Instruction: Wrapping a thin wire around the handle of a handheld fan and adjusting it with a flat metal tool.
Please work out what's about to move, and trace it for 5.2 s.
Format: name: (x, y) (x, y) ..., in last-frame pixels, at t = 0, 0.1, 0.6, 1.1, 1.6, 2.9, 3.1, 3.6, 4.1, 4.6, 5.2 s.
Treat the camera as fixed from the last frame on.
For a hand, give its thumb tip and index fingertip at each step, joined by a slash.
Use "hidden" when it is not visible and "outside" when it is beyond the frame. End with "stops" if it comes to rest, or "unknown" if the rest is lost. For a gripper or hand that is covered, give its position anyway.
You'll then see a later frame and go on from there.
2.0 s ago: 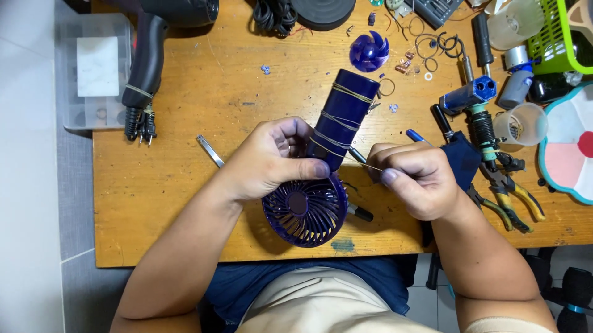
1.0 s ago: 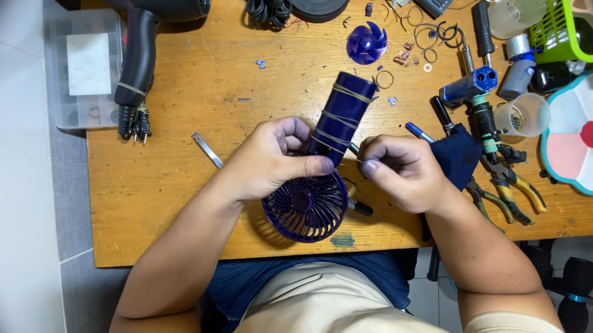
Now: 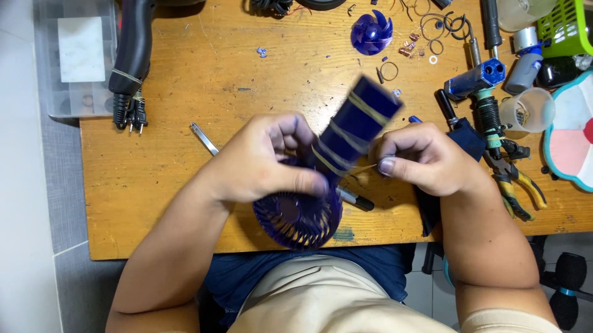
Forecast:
dark purple handheld fan: (326, 166) (330, 194) (319, 259) (326, 223) (315, 195) (314, 261) (320, 270) (324, 266) (324, 226) (335, 221) (334, 192)
thin yellow rubber band: (343, 172) (328, 196) (363, 241) (338, 224) (329, 195) (320, 264) (329, 277) (341, 265) (362, 235) (375, 222) (342, 205)
left hand: (327, 189)/(318, 150) (323, 223)/(322, 175) (314, 291)/(318, 239) (326, 259)/(319, 212) (323, 223)/(308, 182) (302, 293)/(324, 241) (311, 297)/(325, 252) (316, 294)/(340, 240) (316, 256)/(328, 213) (324, 243)/(335, 211) (343, 213)/(333, 174)
right hand: (378, 163)/(387, 176) (377, 170)/(389, 180) (410, 259)/(347, 239) outside/(344, 234) (372, 248)/(357, 215) (572, 292)/(425, 131) (547, 280)/(384, 149) (464, 283)/(341, 184) (383, 283)/(387, 259) (387, 244)/(406, 251) (344, 254)/(352, 260)

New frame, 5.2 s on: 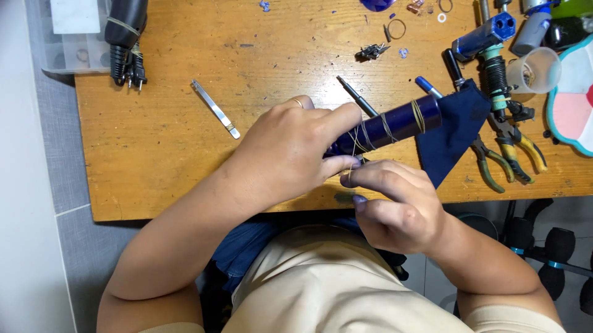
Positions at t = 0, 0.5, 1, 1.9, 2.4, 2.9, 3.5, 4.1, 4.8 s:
dark purple handheld fan: (344, 145) (334, 151) (329, 144) (339, 149) (344, 153) (348, 151) (380, 180) (355, 164) (342, 175)
thin yellow rubber band: (355, 153) (348, 155) (337, 146) (358, 178) (358, 158) (357, 151) (405, 161) (359, 165) (359, 170)
left hand: (353, 168)/(343, 126) (343, 181)/(344, 132) (337, 170)/(334, 126) (340, 172)/(339, 125) (347, 179)/(346, 131) (355, 174)/(347, 125) (361, 193)/(368, 178) (340, 142)/(360, 134) (331, 206)/(360, 149)
right hand: (356, 202)/(364, 206) (373, 181)/(377, 176) (367, 178)/(377, 161) (380, 253)/(382, 217) (431, 232)/(414, 208) (442, 202)/(428, 198) (473, 137)/(437, 161) (391, 198)/(387, 132) (399, 214)/(358, 160)

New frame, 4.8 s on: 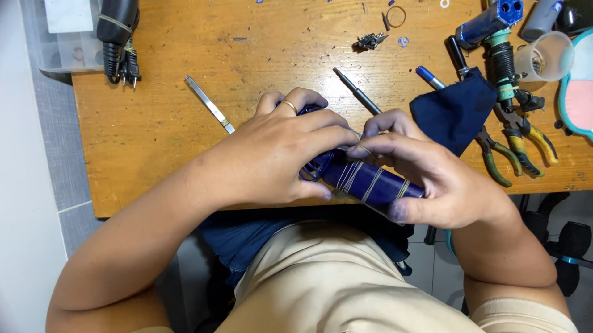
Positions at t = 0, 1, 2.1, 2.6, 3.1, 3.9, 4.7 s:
dark purple handheld fan: (337, 170) (337, 179) (328, 163) (325, 146) (341, 120) (353, 128) (350, 110)
thin yellow rubber band: (353, 165) (351, 178) (339, 161) (375, 140) (352, 127) (365, 115) (358, 104)
left hand: (327, 202)/(356, 143) (332, 199)/(356, 159) (320, 180)/(339, 141) (318, 162)/(332, 125) (347, 139)/(346, 91) (358, 153)/(366, 100) (346, 119)/(349, 76)
right hand: (393, 210)/(353, 154) (404, 210)/(387, 180) (404, 199)/(397, 164) (389, 180)/(410, 163) (353, 175)/(352, 175) (383, 125)/(362, 81) (365, 144)/(355, 87)

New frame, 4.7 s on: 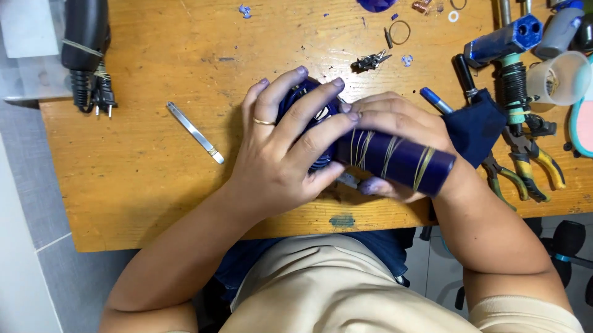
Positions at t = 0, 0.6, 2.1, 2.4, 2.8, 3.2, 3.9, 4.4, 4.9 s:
dark purple handheld fan: (348, 148) (336, 151) (333, 154) (335, 150) (335, 146) (331, 149) (355, 147) (340, 132) (340, 146)
thin yellow rubber band: (358, 143) (347, 146) (343, 143) (344, 143) (344, 141) (342, 143) (363, 144) (349, 147) (342, 148)
left hand: (344, 153)/(349, 116) (343, 172)/(344, 122) (348, 169)/(342, 115) (347, 174)/(340, 107) (340, 167)/(339, 103) (337, 169)/(335, 99) (343, 161)/(359, 120) (339, 170)/(334, 98) (341, 181)/(344, 114)
right hand: (366, 188)/(355, 123) (354, 211)/(347, 139) (349, 207)/(345, 137) (360, 205)/(350, 129) (360, 195)/(348, 125) (356, 202)/(347, 129) (380, 187)/(368, 112) (407, 192)/(412, 153) (379, 156)/(407, 160)

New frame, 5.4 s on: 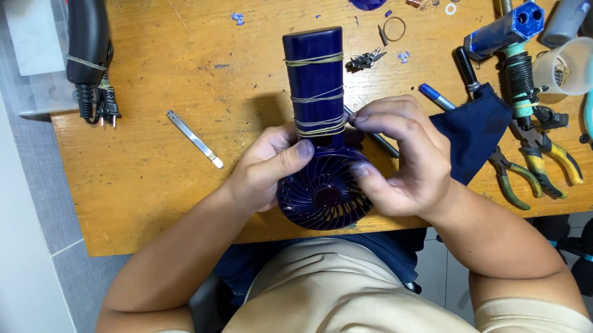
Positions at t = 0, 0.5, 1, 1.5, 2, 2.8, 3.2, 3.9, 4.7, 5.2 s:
dark purple handheld fan: (322, 139) (324, 148) (326, 151) (328, 156) stops
thin yellow rubber band: (322, 130) (324, 141) (325, 146) (328, 150) (328, 155) (329, 151) (328, 146) stops
left hand: (309, 147)/(339, 130) (306, 151)/(343, 138) (311, 157)/(349, 139) (312, 161)/(351, 147) (312, 164)/(349, 158) (307, 149)/(343, 122) (300, 139)/(337, 113) (305, 145)/(337, 135) (308, 137)/(343, 148) (320, 168)/(341, 149)
right hand: (358, 163)/(363, 121) (363, 183)/(353, 131) (367, 188)/(354, 140) (368, 189)/(358, 146) (376, 199)/(358, 149) (376, 188)/(358, 147) (365, 174)/(359, 143) (373, 162)/(359, 131) (346, 170)/(357, 149) (350, 159)/(352, 143)

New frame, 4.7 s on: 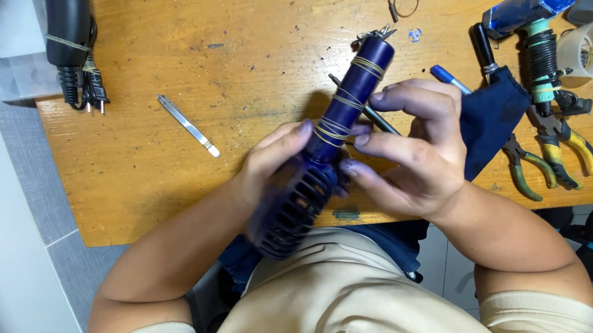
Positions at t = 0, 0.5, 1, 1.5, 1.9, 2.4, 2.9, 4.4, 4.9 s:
left hand: (308, 127)/(345, 138) (321, 162)/(343, 140) (317, 163)/(340, 138) (306, 169)/(348, 124) (311, 156)/(361, 138) (306, 150)/(351, 149) (311, 149)/(352, 161) (328, 174)/(355, 109) (333, 177)/(355, 119)
right hand: (349, 163)/(361, 140) (353, 151)/(355, 134) (349, 151)/(352, 134) (346, 161)/(348, 138) (338, 161)/(364, 127) (346, 136)/(360, 123) (343, 137)/(362, 122) (342, 147)/(345, 133) (343, 150)/(346, 134)

